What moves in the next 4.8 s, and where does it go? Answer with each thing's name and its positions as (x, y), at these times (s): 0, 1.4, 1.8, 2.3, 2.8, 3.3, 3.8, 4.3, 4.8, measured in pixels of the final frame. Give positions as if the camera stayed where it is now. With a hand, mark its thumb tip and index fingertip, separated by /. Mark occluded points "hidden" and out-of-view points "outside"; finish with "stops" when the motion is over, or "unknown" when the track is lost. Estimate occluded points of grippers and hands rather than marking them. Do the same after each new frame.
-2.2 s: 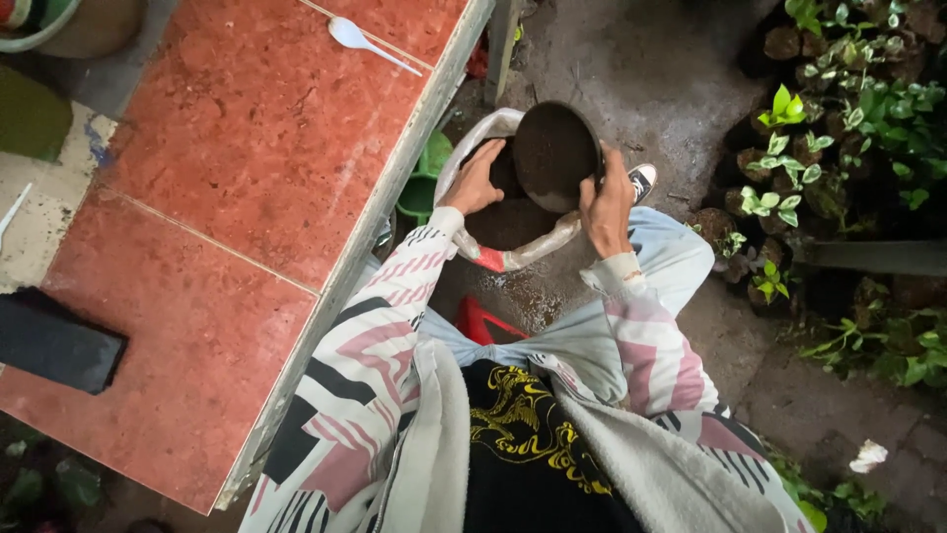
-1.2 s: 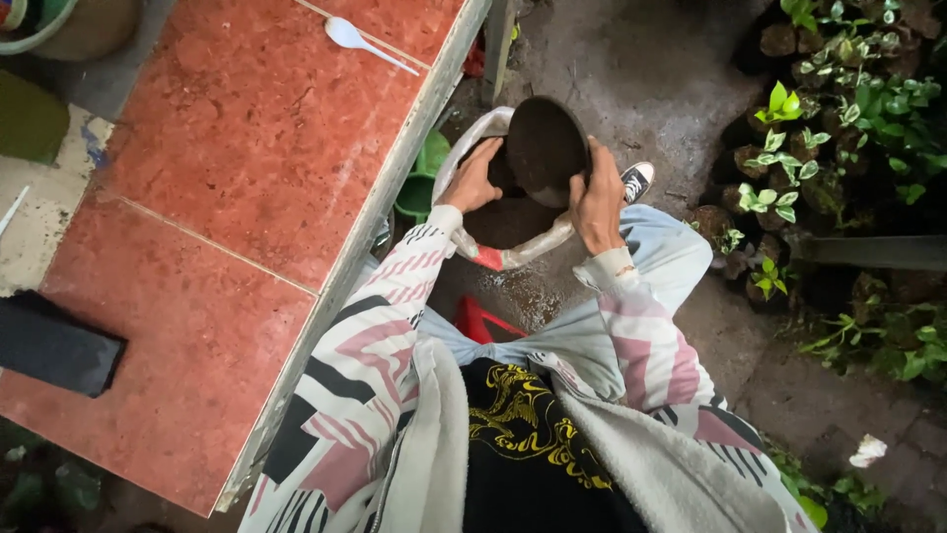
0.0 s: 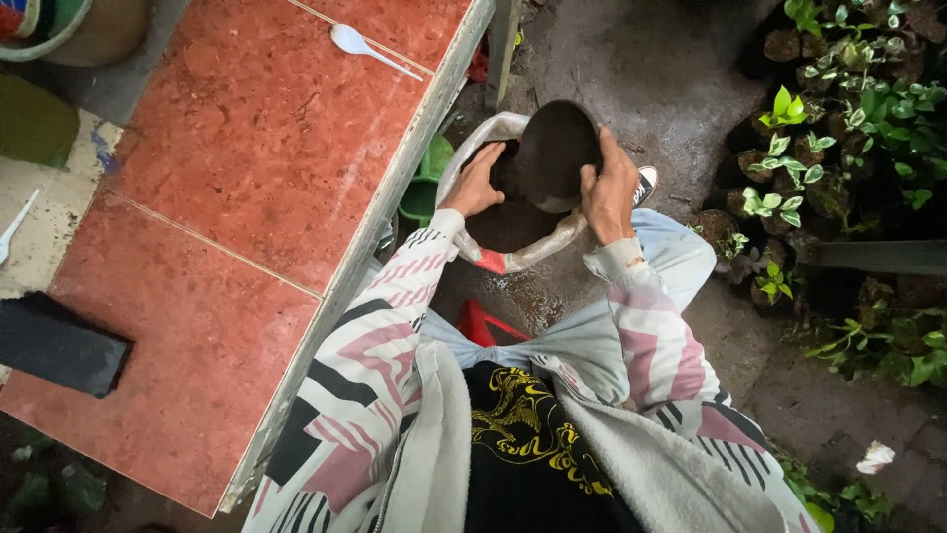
round dark brown bowl: (559, 155) (595, 140) (594, 146) (590, 167) (584, 173) (602, 181) (595, 182) (609, 180) (530, 196)
left hand: (504, 199)/(502, 143) (519, 204)/(537, 150) (496, 190)/(498, 136) (510, 187)/(530, 140) (499, 182)/(520, 145) (505, 168)/(520, 143) (506, 162)/(512, 153) (546, 190)/(539, 183) (453, 209)/(405, 180)
right hand: (587, 167)/(600, 127) (627, 160)/(645, 116) (632, 164)/(643, 125) (642, 180)/(637, 152) (635, 182)/(630, 154) (652, 193)/(648, 163) (644, 192)/(639, 163) (657, 192)/(655, 163) (583, 215)/(578, 183)

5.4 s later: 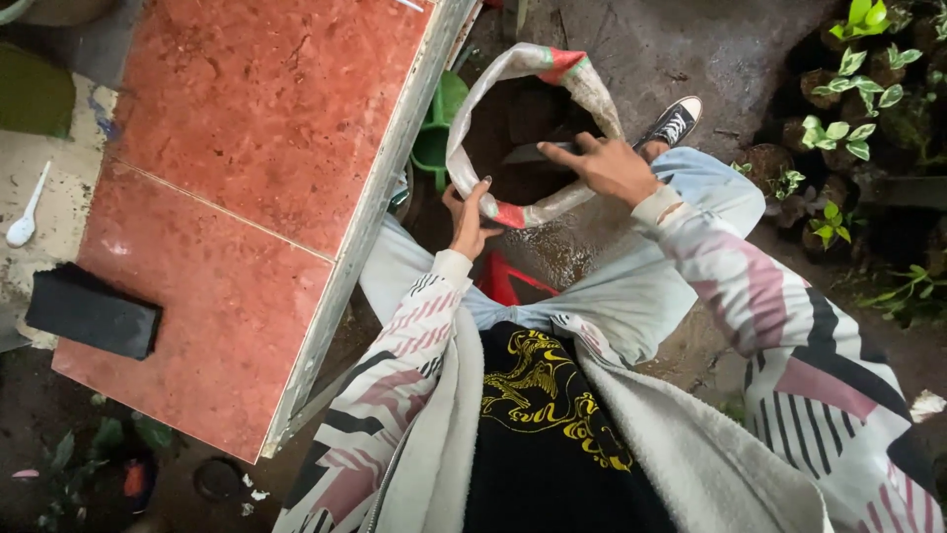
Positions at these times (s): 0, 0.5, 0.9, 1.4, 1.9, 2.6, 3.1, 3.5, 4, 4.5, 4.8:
round dark brown bowl: (539, 161) (497, 161) (494, 163) (496, 149) (545, 138) (563, 134) (586, 124) (586, 148) (603, 175) (626, 174) (618, 181)
left hand: (490, 175)/(455, 183) (483, 176)/(465, 179) (473, 172)/(468, 176) (473, 177)/(469, 184) (445, 165)/(433, 149) (447, 164)/(443, 150) (447, 166)/(439, 153) (441, 160)/(430, 137) (475, 164)/(478, 145) (523, 109)/(500, 111) (517, 109)/(508, 115)
right hand: (581, 161)/(546, 146) (526, 171)/(516, 136) (529, 184)/(524, 146) (530, 167)/(529, 128) (586, 164)/(605, 125) (601, 165)/(615, 125) (618, 162)/(629, 129) (622, 176)/(639, 138) (641, 204)/(649, 165) (662, 209)/(678, 175) (653, 213)/(667, 179)

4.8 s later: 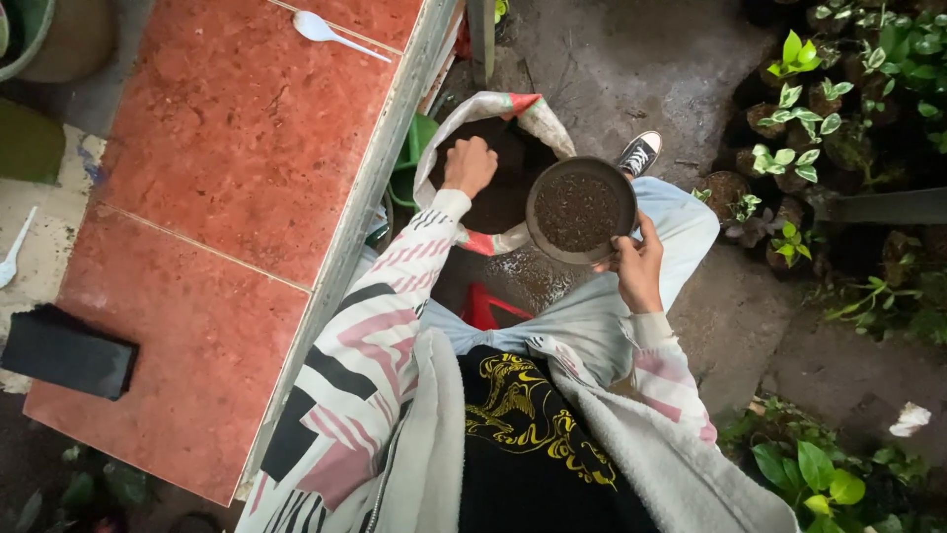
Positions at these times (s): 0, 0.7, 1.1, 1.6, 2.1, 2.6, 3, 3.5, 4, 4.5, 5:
round dark brown bowl: (582, 210) (577, 198) (557, 184) (552, 183) (549, 181) stops
left hand: (487, 149)/(480, 155) (479, 155)/(470, 148) (479, 161)/(480, 144) (482, 164)/(485, 131) (482, 167)/(487, 128) (483, 167)/(488, 128) (483, 168)/(488, 127) (483, 167)/(501, 133) (488, 166)/(500, 120) stops
right hand: (616, 238)/(626, 206) (615, 223)/(625, 187) (597, 205)/(610, 167) (588, 203)/(602, 162) (586, 196)/(595, 159) (586, 189)/(590, 153) (585, 191)/(587, 157) (587, 193)/(587, 161) (586, 186)/(588, 154) (586, 183)/(586, 153) (584, 178)/(582, 147)

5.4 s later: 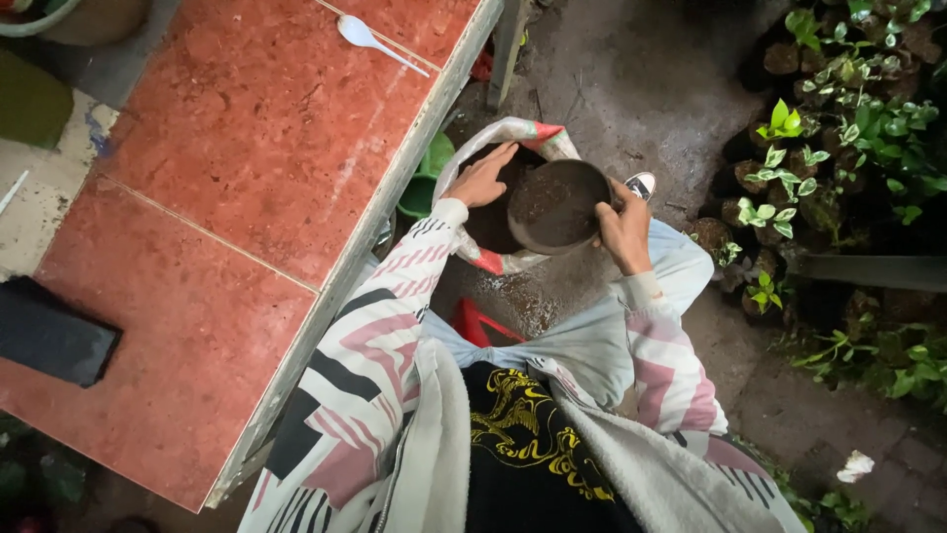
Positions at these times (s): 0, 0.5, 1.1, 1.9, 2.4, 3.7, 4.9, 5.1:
round dark brown bowl: (559, 206) (559, 200) (560, 197) (574, 176) (577, 161) (572, 161) (555, 202) (556, 201)
right hand: (602, 206)/(601, 175) (602, 200)/(602, 169) (603, 193)/(603, 164) (613, 191)/(621, 150) (613, 184)/(627, 142) (606, 181)/(619, 142) (601, 187)/(595, 176) (598, 186)/(591, 178)

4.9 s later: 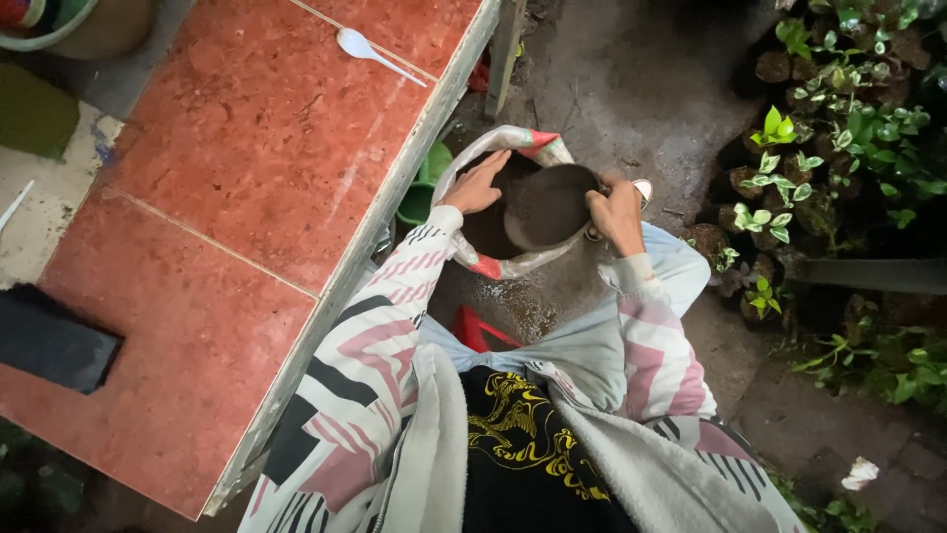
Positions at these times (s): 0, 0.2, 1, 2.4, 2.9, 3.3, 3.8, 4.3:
round dark brown bowl: (550, 207) (552, 206) (562, 182) (570, 171) (592, 180) (604, 185) (599, 186) (531, 207)
left hand: (497, 194)/(511, 152) (497, 193)/(511, 150) (497, 192)/(509, 151) (494, 194)/(509, 152) (501, 192)/(512, 165) (486, 183)/(496, 155) (496, 192)/(507, 158) (455, 235)/(412, 211)
right hand: (595, 192)/(590, 182) (592, 191)/(585, 183) (595, 181)/(603, 148) (600, 179)/(606, 137) (626, 188)/(637, 148) (639, 191)/(651, 154) (635, 196)/(644, 155) (576, 223)/(559, 199)

